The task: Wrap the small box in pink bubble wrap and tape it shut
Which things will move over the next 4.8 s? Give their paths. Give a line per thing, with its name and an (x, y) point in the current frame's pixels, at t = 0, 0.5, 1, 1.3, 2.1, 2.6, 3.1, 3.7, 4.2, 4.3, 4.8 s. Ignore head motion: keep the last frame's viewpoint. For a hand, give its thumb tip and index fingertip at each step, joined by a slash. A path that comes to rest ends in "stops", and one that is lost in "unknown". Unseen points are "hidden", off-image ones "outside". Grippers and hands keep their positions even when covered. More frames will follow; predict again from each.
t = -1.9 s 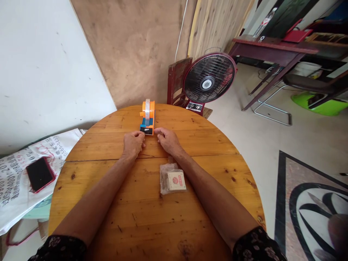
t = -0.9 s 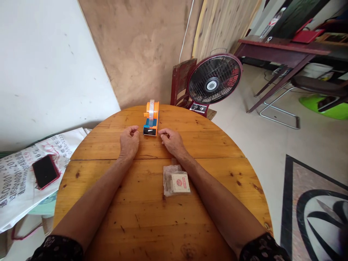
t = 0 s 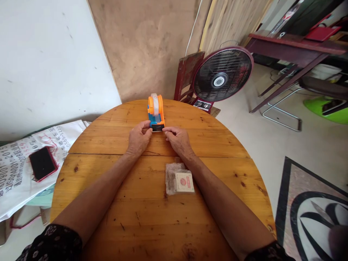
left hand: (150, 130)/(152, 123) (152, 130)/(152, 121) (153, 132)/(154, 123) (151, 130)/(153, 124) (148, 130)/(150, 130) (149, 123)/(150, 125) (155, 119)/(153, 119) (156, 119)/(154, 118) (159, 118)/(156, 117) (158, 119)/(157, 118) (156, 119)/(154, 117)
right hand: (167, 131)/(161, 130) (169, 132)/(163, 129) (172, 128)/(168, 124) (168, 131)/(165, 121) (165, 131)/(159, 126) (165, 131)/(158, 127) (165, 131)/(158, 128) (164, 131)/(159, 128) (166, 131)/(161, 126) stops

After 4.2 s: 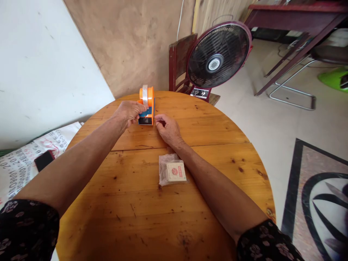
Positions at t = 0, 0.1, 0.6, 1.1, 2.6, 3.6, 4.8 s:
left hand: (148, 110)/(144, 109) (148, 112)/(145, 110) (146, 112)/(143, 109) (148, 109)/(144, 108) (145, 122)/(141, 113) (136, 105)/(139, 107) (140, 105)/(143, 109)
right hand: (158, 123)/(153, 119) (159, 123)/(153, 119) (160, 123)/(154, 118) (154, 118)/(152, 111) (148, 104)/(147, 106) (150, 112)/(149, 115) (150, 113)/(149, 117)

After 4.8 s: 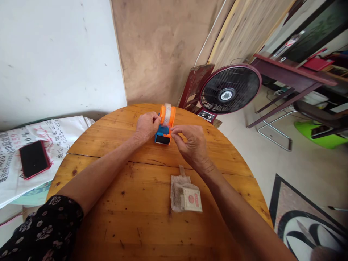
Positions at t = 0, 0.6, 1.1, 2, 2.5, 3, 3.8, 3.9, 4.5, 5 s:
right hand: (173, 132)/(171, 136) (185, 107)/(182, 110) (190, 84)/(191, 89) (176, 138)/(175, 140) (175, 140)/(173, 144) (174, 145)/(172, 151) (168, 153)/(165, 158) (167, 153)/(165, 158) (168, 156)/(165, 161) (169, 156)/(165, 163)

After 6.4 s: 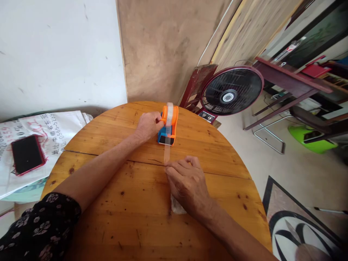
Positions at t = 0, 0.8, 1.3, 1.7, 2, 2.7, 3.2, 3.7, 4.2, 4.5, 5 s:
orange and blue tape dispenser: (168, 124) (163, 119) stops
left hand: (160, 122)/(160, 125) (156, 118)/(154, 121) (156, 118)/(154, 121) (156, 119)/(155, 121) (156, 119)/(155, 121) (157, 119)/(154, 122) (157, 119)/(155, 121) (157, 118)/(154, 121) (154, 118)/(153, 118) (155, 117)/(153, 118) (158, 118)/(154, 118)
right hand: (170, 168)/(168, 176) (173, 163)/(169, 169) (176, 164)/(174, 170) (173, 164)/(170, 170) (172, 164)/(169, 169) (176, 167)/(172, 175) (193, 161)/(191, 168) (215, 127)/(218, 131) (181, 171)/(179, 181) (171, 172)/(168, 179) (170, 172)/(167, 178)

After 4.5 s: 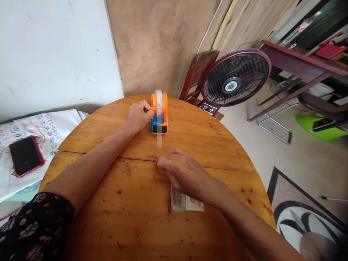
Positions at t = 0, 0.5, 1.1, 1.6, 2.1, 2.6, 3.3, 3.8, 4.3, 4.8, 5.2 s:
orange and blue tape dispenser: (159, 112) (160, 113) (160, 115) (159, 115) (159, 115) (155, 111) (158, 107) (160, 108) (158, 106) (150, 101) (157, 110)
left hand: (152, 112)/(150, 112) (155, 112)/(150, 112) (151, 134)/(158, 127) (155, 136)/(161, 127) (156, 136)/(160, 127) (151, 132)/(155, 123) (159, 126)/(159, 116) (160, 127)/(160, 118) (157, 122)/(157, 115) (150, 113)/(150, 109) (155, 132)/(158, 122)
right hand: (169, 169)/(167, 176) (168, 169)/(166, 175) (174, 172)/(172, 178) (176, 171)/(175, 180) (180, 170)/(184, 181) (187, 162)/(184, 167) (177, 165)/(170, 172) (171, 160)/(162, 165) (172, 150)/(165, 156) (194, 144)/(192, 148) (240, 148)/(241, 149)

